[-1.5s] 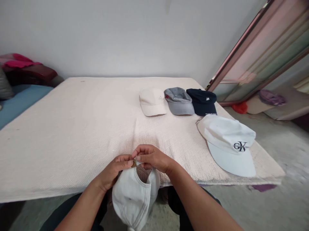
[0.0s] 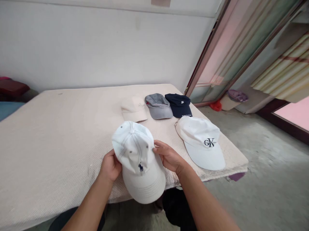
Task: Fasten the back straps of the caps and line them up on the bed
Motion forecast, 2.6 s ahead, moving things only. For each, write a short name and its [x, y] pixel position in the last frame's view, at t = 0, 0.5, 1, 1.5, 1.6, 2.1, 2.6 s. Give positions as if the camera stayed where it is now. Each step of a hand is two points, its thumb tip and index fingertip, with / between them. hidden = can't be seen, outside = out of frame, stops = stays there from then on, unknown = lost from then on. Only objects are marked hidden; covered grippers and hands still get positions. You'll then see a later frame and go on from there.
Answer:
white baseball cap with navy polo logo: [139, 161] [161, 146] [157, 146] [155, 177] stops
left hand: [122, 148]/[123, 144] [136, 146]/[138, 143] [125, 163]/[125, 161] unknown
right hand: [153, 148]/[149, 144] [173, 138]/[170, 134] [173, 141]/[173, 135] [20, 206]/[85, 125] unknown

